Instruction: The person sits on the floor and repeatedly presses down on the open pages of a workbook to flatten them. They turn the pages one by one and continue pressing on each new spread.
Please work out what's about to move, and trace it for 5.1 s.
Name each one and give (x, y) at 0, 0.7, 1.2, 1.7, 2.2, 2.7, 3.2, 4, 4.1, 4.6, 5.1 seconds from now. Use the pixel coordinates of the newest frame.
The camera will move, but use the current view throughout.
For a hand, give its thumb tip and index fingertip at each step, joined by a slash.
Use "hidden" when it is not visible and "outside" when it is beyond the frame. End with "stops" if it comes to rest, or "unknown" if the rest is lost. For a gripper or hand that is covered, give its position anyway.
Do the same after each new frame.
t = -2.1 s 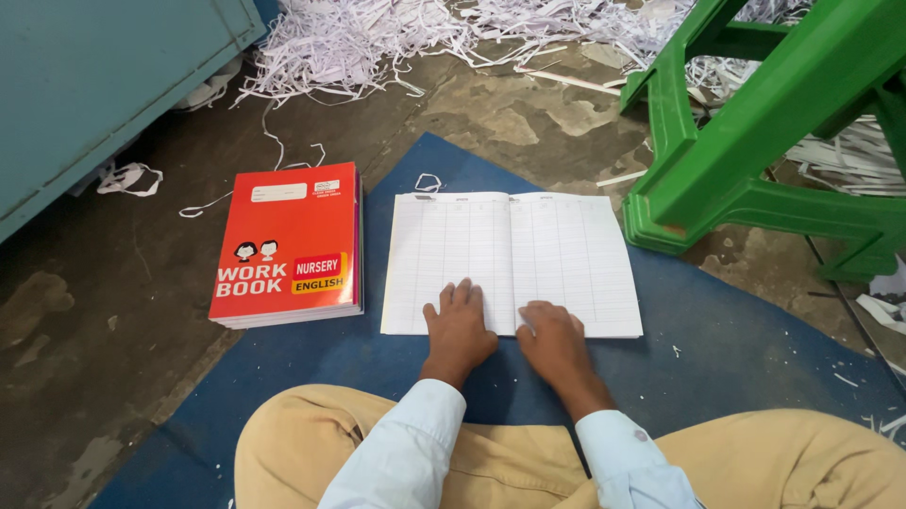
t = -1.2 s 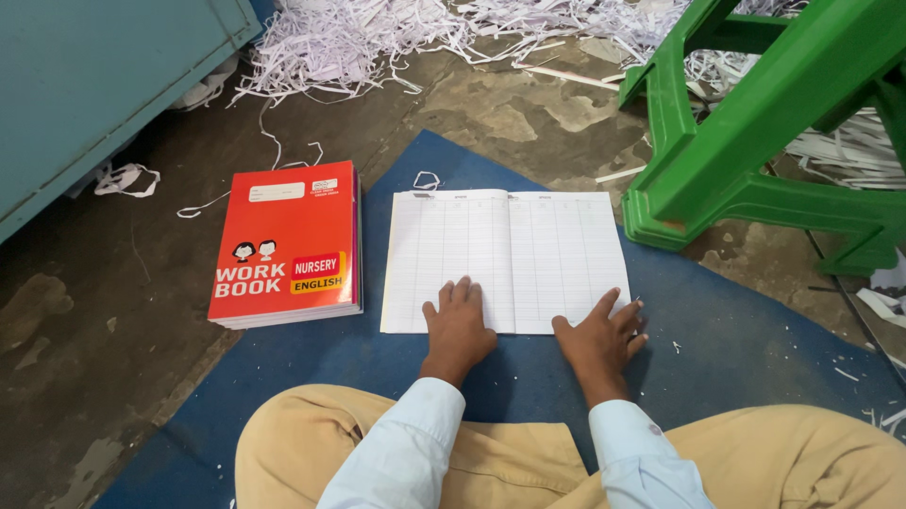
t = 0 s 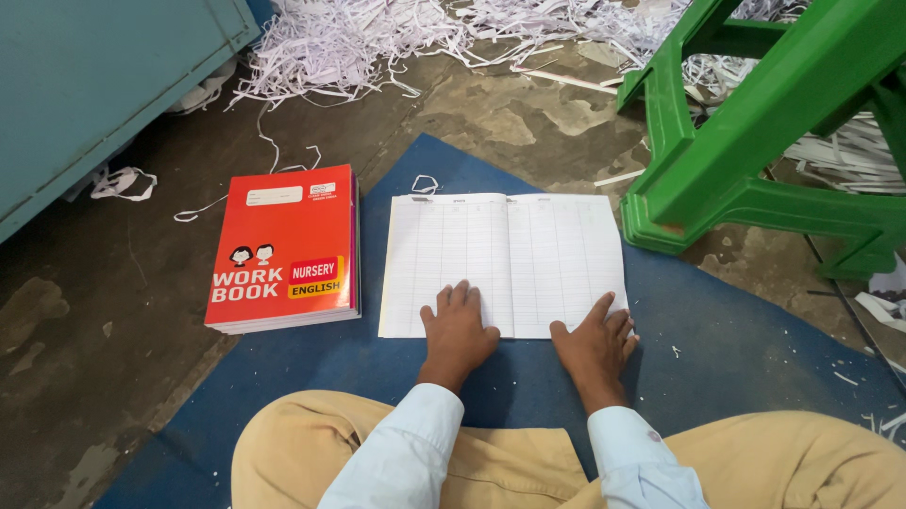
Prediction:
left hand: (489, 334)/(471, 290) (480, 315)/(479, 315) (481, 315)/(480, 316) (482, 314)/(480, 314) (482, 315)/(479, 314) (483, 314)/(477, 311) (496, 294)/(481, 298) (487, 290)/(468, 294) (481, 283)/(453, 264) (467, 282)/(431, 255) (433, 292)/(435, 280)
right hand: (555, 327)/(616, 295) (554, 328)/(615, 296) (555, 327)/(616, 295) (553, 329)/(614, 293) (544, 321)/(593, 280) (517, 324)/(547, 275) (502, 339)/(526, 278) (511, 338)/(517, 291) (507, 341)/(512, 295) (499, 356)/(497, 301) (499, 351)/(516, 290)

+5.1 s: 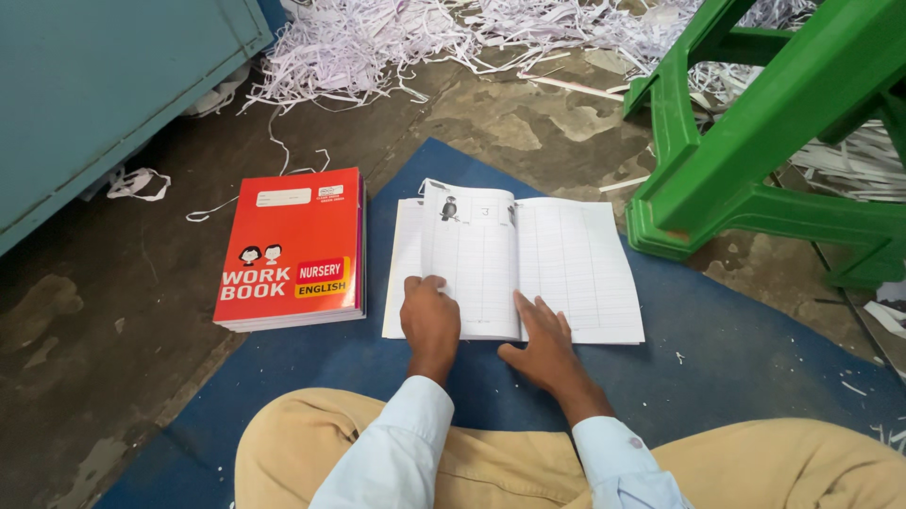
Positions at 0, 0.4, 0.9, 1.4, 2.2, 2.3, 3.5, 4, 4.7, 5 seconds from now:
left hand: (439, 294)/(440, 282) (457, 304)/(436, 304) (470, 315)/(434, 303) (467, 315)/(462, 284) (474, 367)/(471, 311) (478, 361)/(476, 309) (492, 345)/(487, 296) stops
right hand: (504, 353)/(521, 293) (504, 355)/(512, 301) (502, 360)/(512, 304) (504, 359)/(511, 303) (503, 365)/(508, 301) (506, 368)/(507, 300) (516, 315)/(513, 283) stops

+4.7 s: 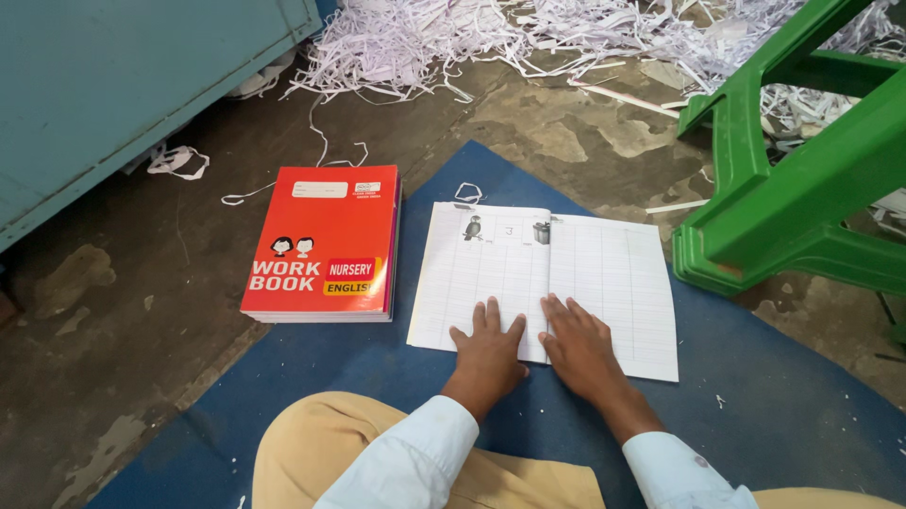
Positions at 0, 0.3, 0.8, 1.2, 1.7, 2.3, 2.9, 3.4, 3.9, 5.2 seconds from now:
left hand: (526, 375)/(521, 316) (526, 373)/(521, 315) (507, 346)/(516, 323) (511, 345)/(515, 326) (511, 348)/(515, 322) (512, 348)/(516, 321) (512, 351)/(516, 324) (511, 348)/(515, 322) (513, 348)/(517, 319) (512, 355)/(515, 323)
right hand: (544, 336)/(547, 301) (545, 335)/(546, 300) (545, 335)/(546, 300) (543, 335)/(546, 300) (543, 337)/(544, 301) (543, 336)/(543, 298) (540, 330)/(542, 291) (539, 327)/(541, 290) (539, 328)/(542, 289) (530, 319)/(538, 273)

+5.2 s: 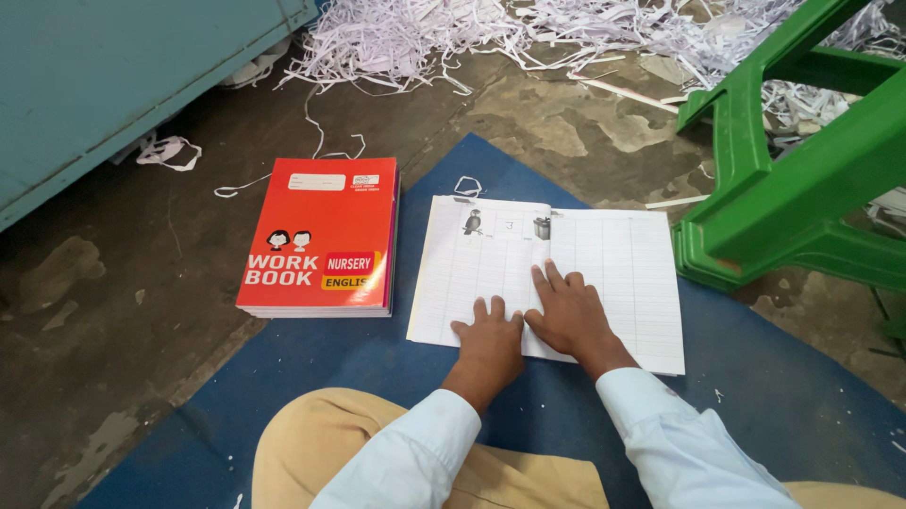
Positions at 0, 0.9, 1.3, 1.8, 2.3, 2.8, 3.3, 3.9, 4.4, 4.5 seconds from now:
left hand: (513, 350)/(516, 318) (513, 348)/(519, 315) (528, 348)/(511, 295) (532, 355)/(502, 296) (532, 353)/(503, 294) (532, 354)/(503, 295) (518, 341)/(501, 299) (503, 340)/(500, 298) stops
right hand: (530, 314)/(539, 268) (529, 313)/(538, 255) (533, 313)/(538, 254) (536, 312)/(540, 255) (528, 290)/(537, 244) (526, 286)/(535, 244) (526, 277)/(532, 241) (528, 268)/(531, 235) (521, 253)/(532, 222) (517, 253)/(531, 220)

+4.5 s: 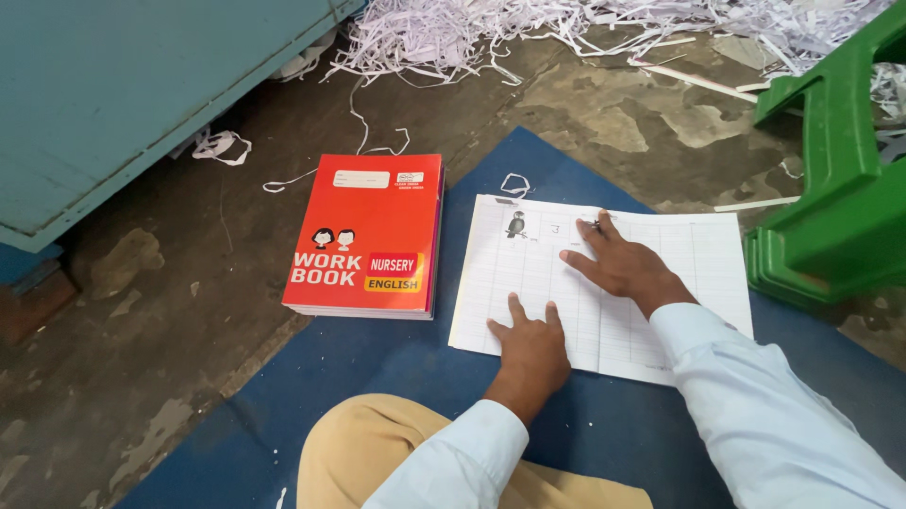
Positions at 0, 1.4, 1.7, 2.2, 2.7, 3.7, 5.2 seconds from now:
right hand: (567, 258)/(584, 220) (555, 293)/(598, 237) (551, 301)/(597, 247) (561, 309)/(597, 263) (565, 327)/(601, 279) (561, 348)/(612, 302) (611, 371)/(701, 352)

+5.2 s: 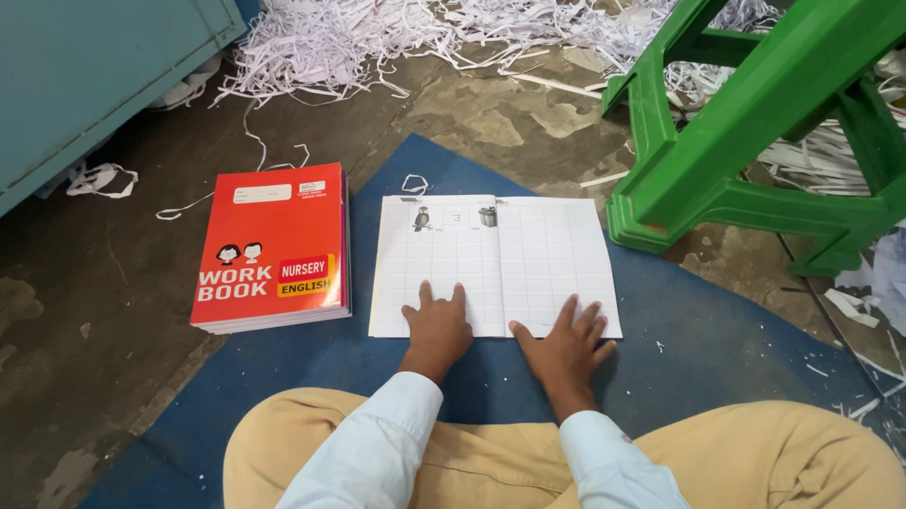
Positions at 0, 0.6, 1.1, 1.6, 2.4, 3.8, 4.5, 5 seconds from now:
left hand: (459, 325)/(456, 285) (457, 325)/(455, 285) (458, 325)/(455, 285) (457, 325)/(455, 285) (462, 323)/(457, 289) (411, 297)/(410, 285) (445, 307)/(420, 305) (440, 294)/(440, 274)
right hand: (513, 328)/(579, 298) (513, 324)/(595, 299) (511, 326)/(593, 298) (531, 320)/(588, 287) (505, 320)/(550, 271) (537, 314)/(542, 290) (526, 320)/(538, 290) (502, 327)/(516, 293)

